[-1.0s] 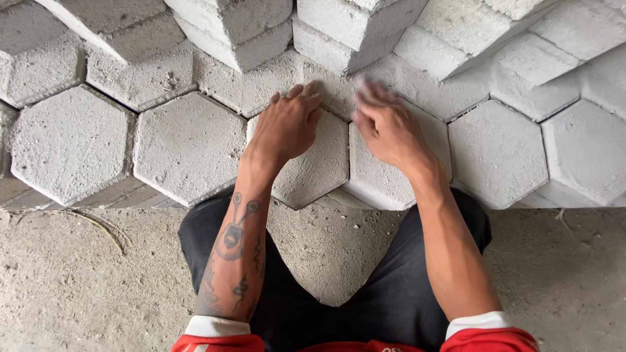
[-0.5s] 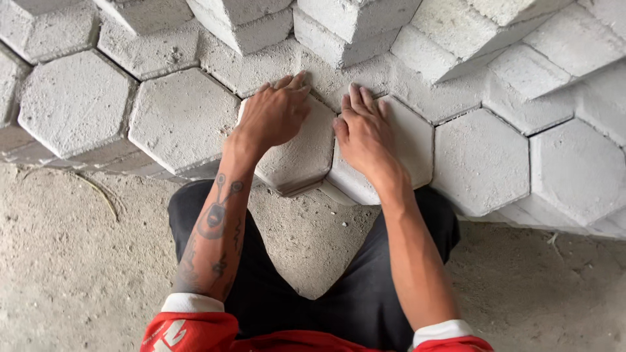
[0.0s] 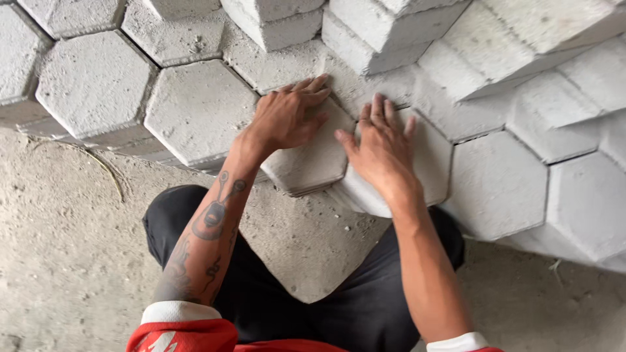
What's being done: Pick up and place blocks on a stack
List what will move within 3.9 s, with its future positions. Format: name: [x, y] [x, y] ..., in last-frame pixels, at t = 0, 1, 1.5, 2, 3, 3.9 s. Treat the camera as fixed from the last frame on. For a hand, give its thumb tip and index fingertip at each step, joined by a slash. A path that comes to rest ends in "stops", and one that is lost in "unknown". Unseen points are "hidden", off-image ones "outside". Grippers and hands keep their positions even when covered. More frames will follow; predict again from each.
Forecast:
left hand: [330, 115]/[331, 93] [292, 95]/[302, 93] [341, 106]/[345, 79] [257, 73]/[265, 57] [235, 54]/[239, 50] [221, 43]/[236, 47]
right hand: [340, 133]/[368, 108] [306, 116]/[346, 89] [337, 87]/[338, 78] [272, 62]/[297, 51] [284, 65]/[280, 24] [262, 68]/[274, 41]

